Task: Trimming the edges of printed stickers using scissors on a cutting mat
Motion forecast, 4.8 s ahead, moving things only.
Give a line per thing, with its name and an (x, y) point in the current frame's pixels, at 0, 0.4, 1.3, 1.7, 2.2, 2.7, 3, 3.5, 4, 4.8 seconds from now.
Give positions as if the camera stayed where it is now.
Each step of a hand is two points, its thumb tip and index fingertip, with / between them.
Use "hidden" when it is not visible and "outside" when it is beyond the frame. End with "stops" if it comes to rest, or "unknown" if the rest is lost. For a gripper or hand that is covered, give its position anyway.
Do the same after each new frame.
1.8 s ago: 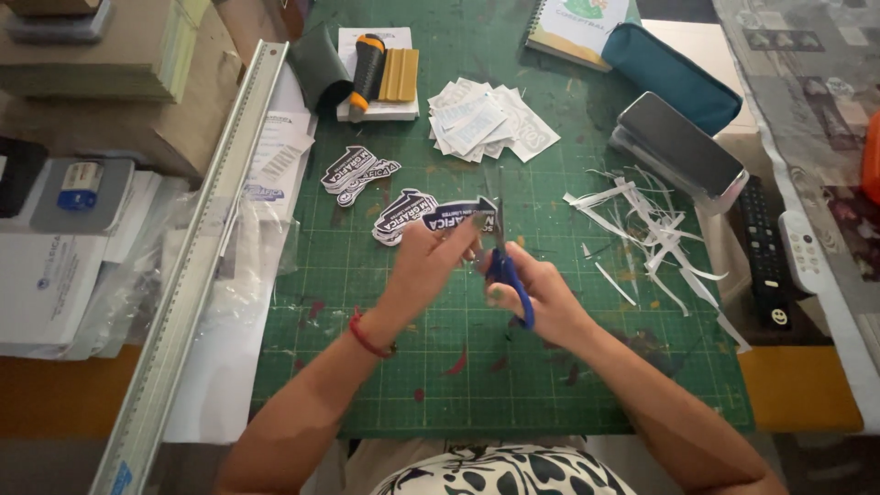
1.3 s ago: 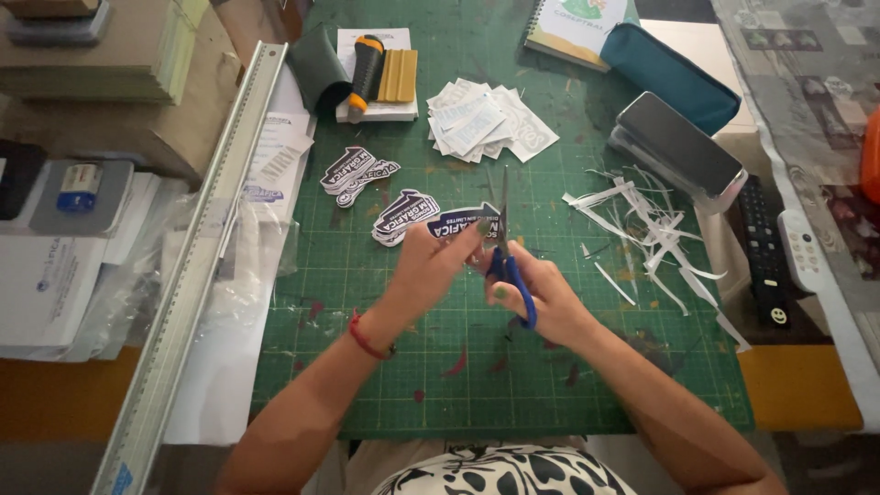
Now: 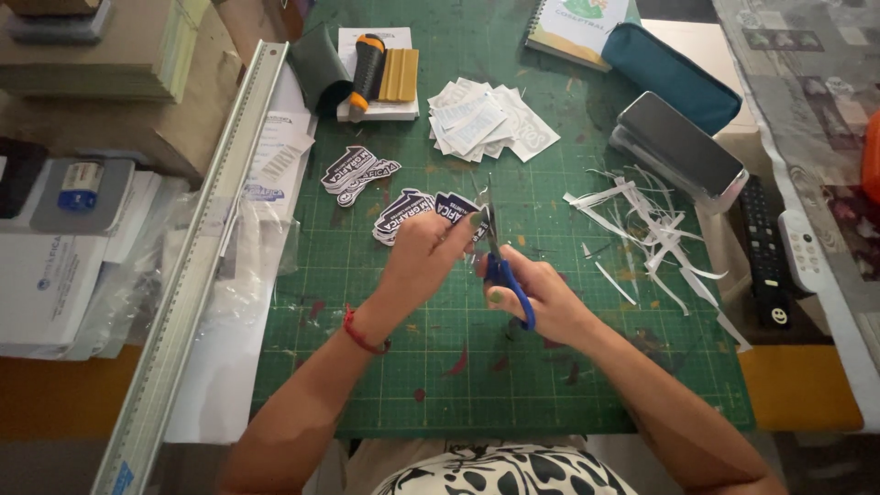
dark 'Somos M Gráfica' sticker: (461, 213) (462, 214) (466, 202) (472, 189) (476, 191) (486, 198) (488, 203) (493, 204) stops
left hand: (475, 219)/(462, 257) (478, 222)/(463, 261) (476, 228)/(472, 240) (465, 214)/(469, 224) (467, 216)/(472, 232) (461, 209)/(463, 232) (463, 214)/(463, 233) (453, 225)/(465, 224) (467, 223)/(471, 223) (470, 222)/(471, 225)

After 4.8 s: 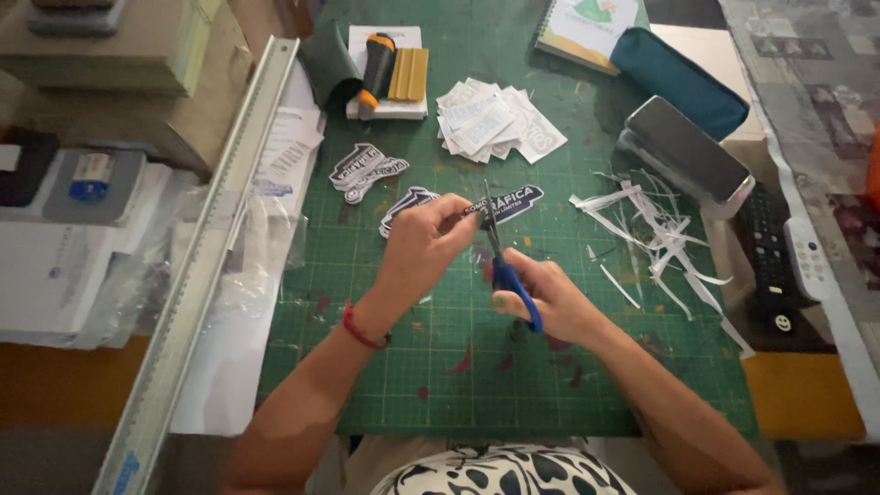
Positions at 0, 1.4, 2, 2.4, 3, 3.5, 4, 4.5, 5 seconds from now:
blue-handled scissors: (499, 263) (516, 252) (518, 252) (526, 255) (518, 255) stops
left hand: (478, 220)/(478, 223) (484, 224)/(479, 251) (484, 224)/(478, 250) (482, 228)/(480, 249) (486, 228)/(481, 252) (488, 227)/(480, 253) (492, 227)/(478, 257) stops
right hand: (485, 301)/(498, 296) (503, 284)/(498, 278) (515, 292)/(501, 291) (546, 287)/(501, 288) (525, 299)/(497, 290) (504, 293)/(489, 282) (505, 296)/(487, 280) (503, 298)/(494, 289) (501, 295)/(494, 286)

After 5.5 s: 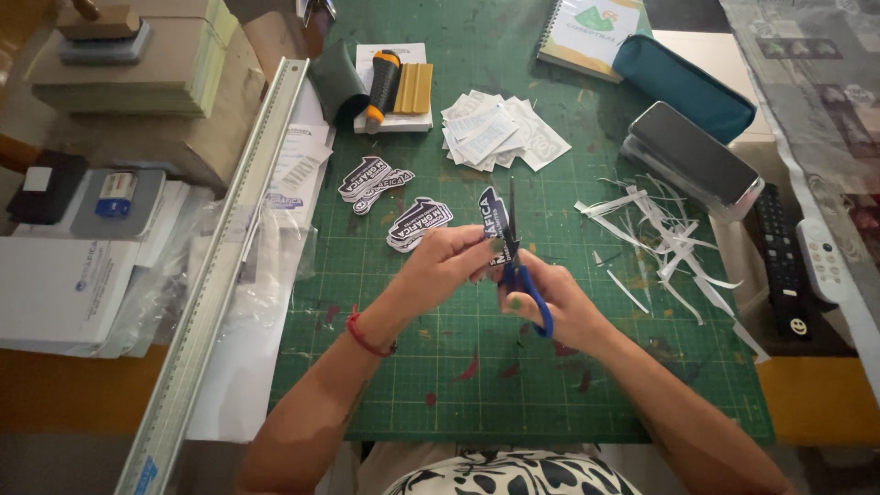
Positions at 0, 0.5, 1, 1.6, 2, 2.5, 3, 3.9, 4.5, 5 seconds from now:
dark 'Somos M Gráfica' sticker: (496, 226) (498, 232) (502, 235) (503, 238) (498, 236) (497, 239) (481, 228) (491, 239) (487, 240) (481, 237)
left hand: (497, 244)/(486, 272) (498, 251)/(484, 279) (503, 254)/(491, 281) (503, 256)/(493, 283) (498, 251)/(500, 244) (492, 236)/(501, 237) (477, 219)/(486, 223) (496, 233)/(496, 249) (486, 234)/(490, 245) (475, 230)/(482, 243)

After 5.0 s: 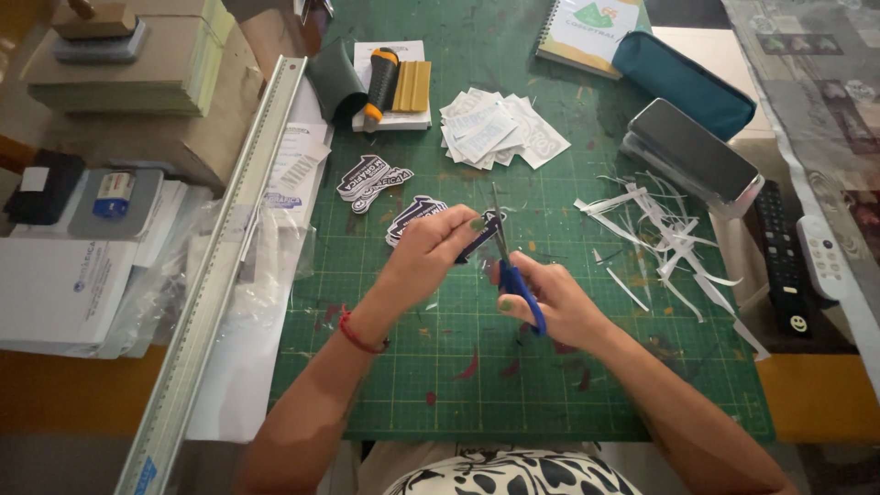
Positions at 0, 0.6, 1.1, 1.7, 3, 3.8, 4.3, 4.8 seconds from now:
blue-handled scissors: (506, 265) (502, 271) (505, 269) (519, 268) (520, 262) (515, 258) stops
dark 'Somos M Gráfica' sticker: (481, 235) (480, 233) (481, 242) (503, 251) (507, 250) (486, 233) stops
left hand: (475, 228)/(482, 241) (473, 226)/(473, 241) (480, 236)/(479, 248) (499, 243)/(498, 261) (500, 241)/(497, 260) (483, 225)/(489, 232) (483, 229)/(489, 233) (480, 225)/(483, 215)
right hand: (489, 304)/(508, 298) (491, 311)/(505, 306) (493, 306)/(507, 297) (504, 303)/(487, 281) (495, 297)/(497, 288) (499, 295)/(504, 282) (499, 292)/(504, 284) (500, 287)/(505, 283)

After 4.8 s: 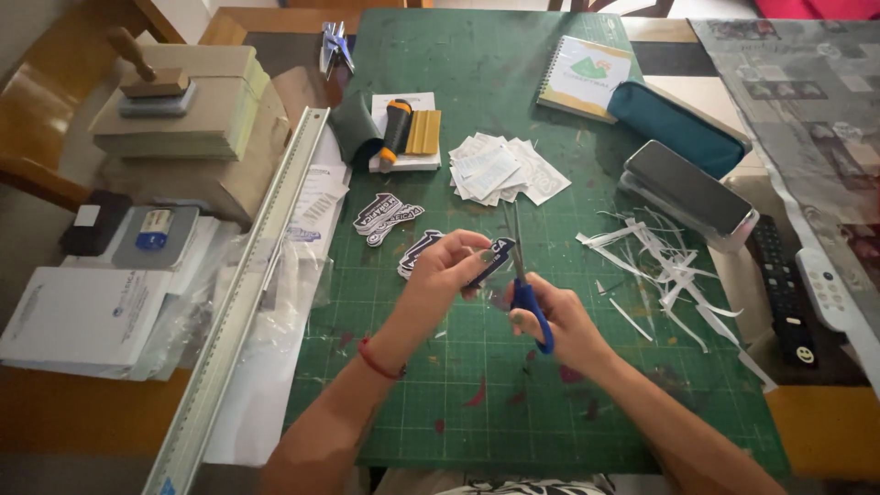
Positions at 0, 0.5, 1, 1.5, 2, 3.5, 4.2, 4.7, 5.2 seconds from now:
blue-handled scissors: (521, 283) (528, 279) (509, 295) (512, 296) (511, 295) (512, 299) (513, 299) (513, 298) (518, 292)
dark 'Somos M Gráfica' sticker: (491, 261) (493, 255) (466, 254) stops
left hand: (484, 257)/(487, 248) (520, 297)/(510, 225) (483, 258)/(485, 288) (485, 261)/(482, 283) (488, 259)/(483, 275) (482, 271)/(476, 288) stops
right hand: (504, 315)/(509, 312) (506, 307)/(511, 306) (493, 333)/(502, 323) (495, 332)/(501, 322) (496, 333)/(506, 328) (498, 339)/(508, 327) (502, 337)/(508, 331) (498, 339)/(515, 331) (497, 331)/(513, 327)

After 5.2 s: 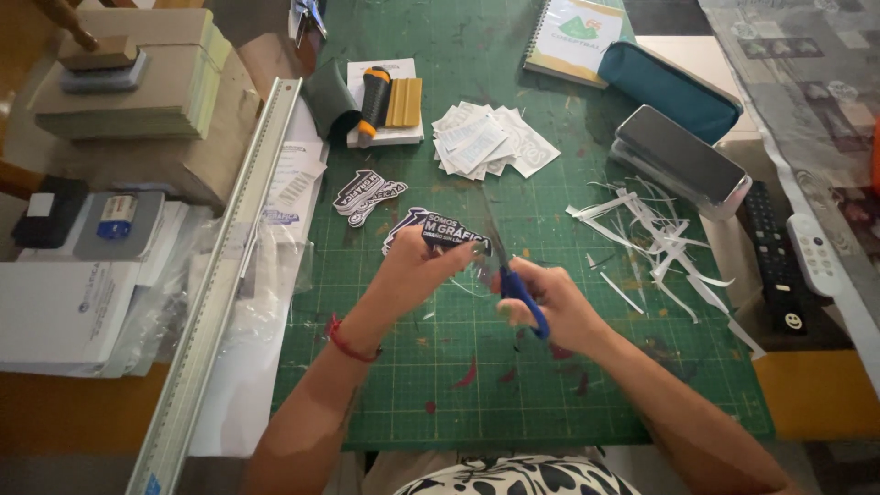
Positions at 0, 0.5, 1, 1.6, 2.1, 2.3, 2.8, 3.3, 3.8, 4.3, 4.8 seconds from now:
blue-handled scissors: (506, 271) (526, 256) (537, 241) (542, 241) (544, 242) (542, 244) (553, 245) (562, 277) (549, 275) (539, 274) (535, 275)
dark 'Somos M Gráfica' sticker: (454, 234) (483, 256) (450, 214) (470, 201) (462, 217) stops
thin curled white paper trimming: (465, 286) (467, 280) (469, 274) (469, 274) (469, 274) (469, 274) (480, 268) hidden hidden hidden hidden
left hand: (472, 255)/(463, 267) (493, 277)/(490, 278) (444, 225)/(440, 217) (464, 202)/(466, 200) (448, 243)/(458, 237) (461, 243)/(465, 233) (482, 268)/(473, 267) (557, 269)/(568, 253) (430, 248)/(417, 199) (409, 246)/(399, 211) (387, 238)/(382, 233)
right hand: (485, 312)/(502, 307) (506, 285)/(510, 286) (510, 267)/(515, 270) (513, 269)/(518, 269) (519, 270)/(522, 272) (515, 270)/(518, 270) (521, 275)/(526, 272) (522, 302)/(533, 289) (513, 302)/(521, 291) stops

